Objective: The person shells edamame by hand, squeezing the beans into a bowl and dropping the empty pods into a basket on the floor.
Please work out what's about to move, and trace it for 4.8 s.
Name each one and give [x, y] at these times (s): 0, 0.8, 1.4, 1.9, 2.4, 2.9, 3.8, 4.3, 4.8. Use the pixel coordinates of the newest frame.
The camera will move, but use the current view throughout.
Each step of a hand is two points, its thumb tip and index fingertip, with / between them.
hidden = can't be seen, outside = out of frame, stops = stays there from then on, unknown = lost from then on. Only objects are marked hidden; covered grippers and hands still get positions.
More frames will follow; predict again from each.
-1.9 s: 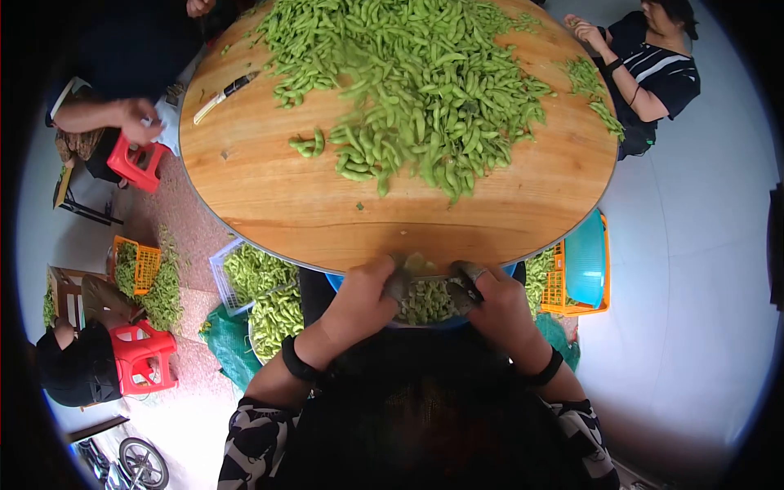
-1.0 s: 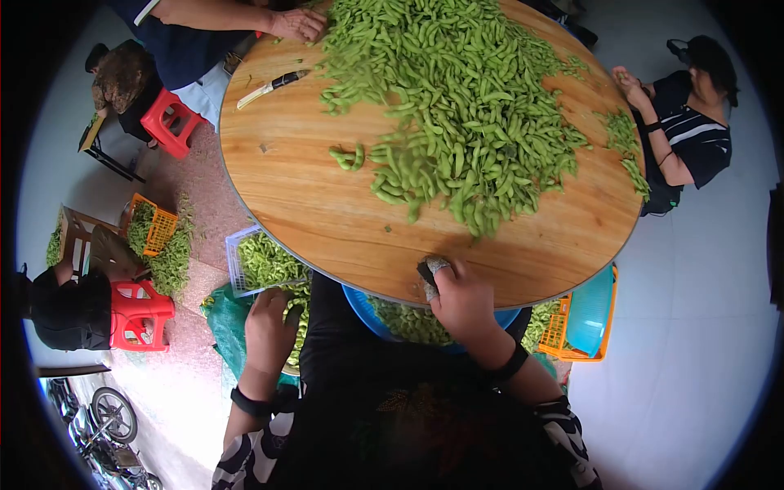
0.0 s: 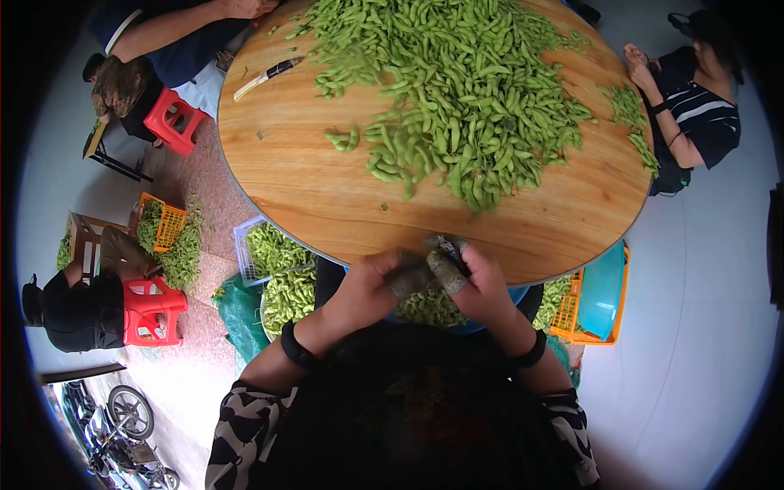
green edamame pod: [405, 213] [431, 276] [429, 264] [405, 263] [421, 267] hidden hidden hidden hidden
left hand: [421, 282]/[426, 271] [419, 296]/[423, 286] [417, 286]/[417, 283] [389, 283]/[400, 279] [413, 297]/[406, 292] [416, 316]/[425, 318] [282, 315]/[273, 311] [388, 278]/[397, 265] [392, 271]/[401, 267]
right hand: [437, 265]/[433, 246] [449, 297]/[428, 273] [444, 290]/[437, 260] [450, 285]/[450, 263] [428, 290]/[434, 267] [434, 303]/[421, 297] [407, 203]/[421, 188] [428, 273]/[424, 245] [423, 291]/[407, 258]

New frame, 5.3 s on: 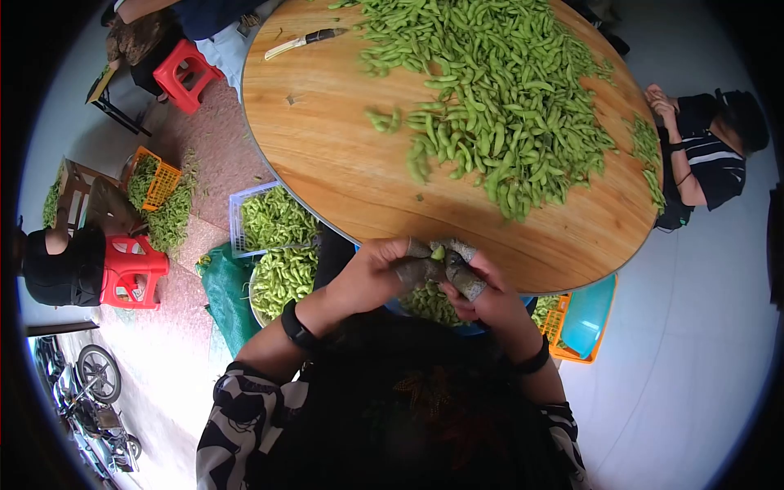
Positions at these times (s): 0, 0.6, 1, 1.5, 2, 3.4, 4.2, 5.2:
green edamame pod: [439, 254] [454, 253] [457, 262] [451, 266] hidden hidden hidden hidden
left hand: [430, 266]/[434, 261] [442, 270]/[441, 261] [442, 290]/[451, 284] [422, 286]/[419, 282] [458, 290]/[453, 302] [348, 280]/[333, 277] [384, 246]/[405, 251] [382, 262]/[394, 245]
right hand: [454, 276]/[439, 247] [467, 289]/[456, 257] [460, 277]/[464, 250] [469, 289]/[472, 266] [472, 295]/[459, 265] [532, 205]/[542, 204] [493, 252]/[498, 236] [491, 212]/[500, 193]

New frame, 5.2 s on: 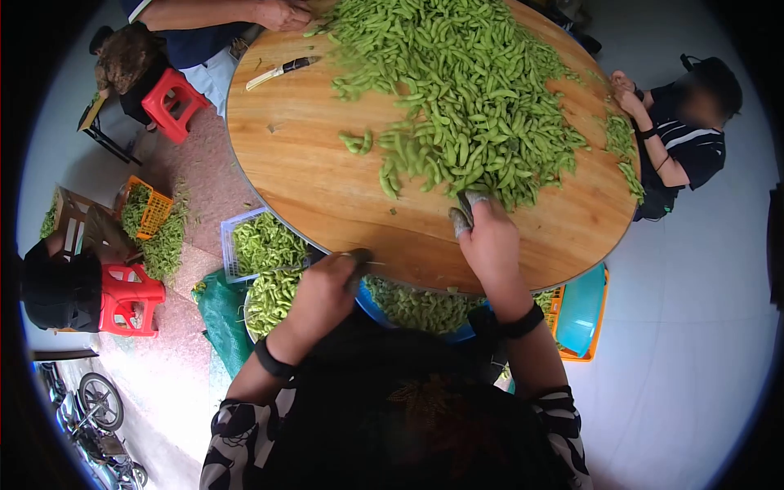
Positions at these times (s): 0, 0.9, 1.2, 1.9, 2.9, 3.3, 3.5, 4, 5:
green edamame pod: hidden hidden [437, 269] [435, 289] [441, 276] [445, 277] hidden hidden hidden
left hand: [358, 272]/[368, 256] [446, 278]/[457, 270] [423, 280]/[432, 282] [421, 289]/[431, 289] [420, 290]/[421, 279] [435, 307]/[436, 297] [433, 314]/[438, 305] [299, 305]/[297, 287] [439, 249]/[439, 244]
right hand: [459, 218]/[466, 200] [465, 290]/[473, 268] [450, 290]/[450, 262] [449, 311]/[433, 285] [450, 298]/[449, 267] [454, 300]/[460, 272] [454, 304]/[463, 285] [439, 310]/[443, 294] [464, 247]/[471, 237]

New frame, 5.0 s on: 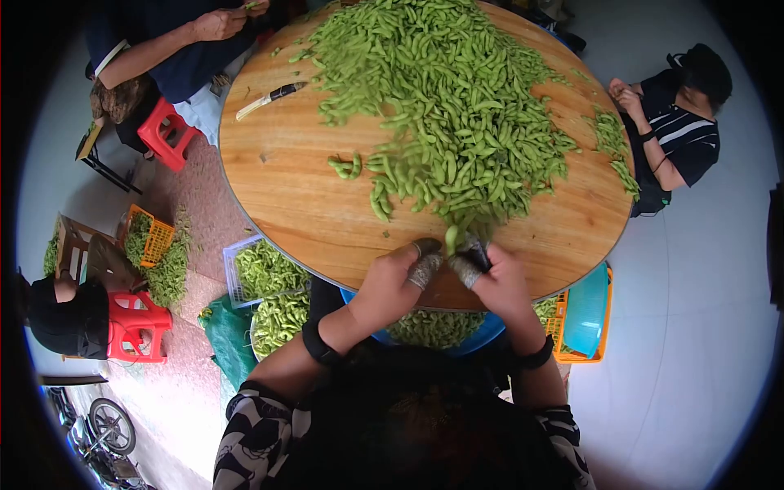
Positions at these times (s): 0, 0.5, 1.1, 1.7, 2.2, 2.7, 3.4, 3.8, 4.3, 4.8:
green edamame pod: [452, 238] [431, 270] [431, 282] [427, 283] [434, 288] [424, 287] hidden hidden hidden hidden
left hand: [432, 269]/[432, 264] [427, 289]/[428, 280] [409, 298]/[416, 284] [417, 303]/[415, 289] [421, 319]/[422, 315] [411, 310]/[414, 305] [276, 322]/[281, 308] [362, 318]/[365, 299] [435, 297]/[442, 289] [429, 310]/[434, 297]
right hand: [456, 265]/[463, 254] [455, 286]/[449, 264] [445, 301]/[435, 273] [441, 314]/[428, 291] [441, 301]/[442, 275] [431, 314]/[438, 290] [431, 323]/[427, 301] [474, 249]/[479, 227] [458, 301]/[455, 282] [449, 318]/[439, 281]

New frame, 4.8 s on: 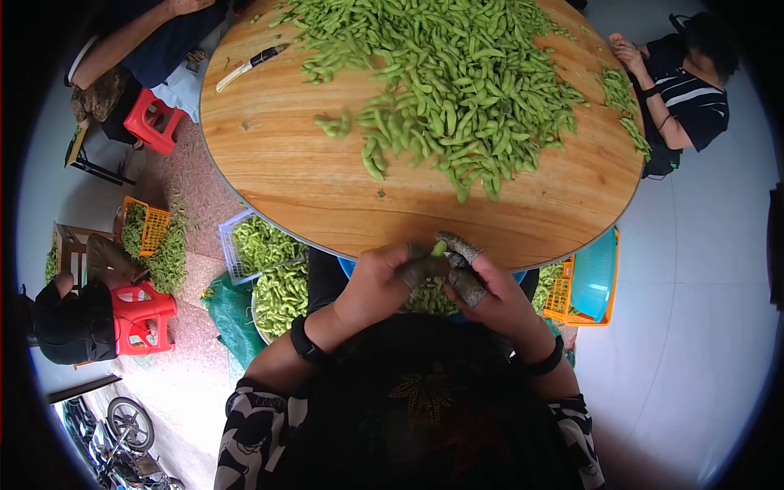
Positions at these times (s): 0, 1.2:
green edamame pod: [439, 250] [443, 265]
left hand: [432, 277]/[437, 262] [429, 290]/[435, 285]

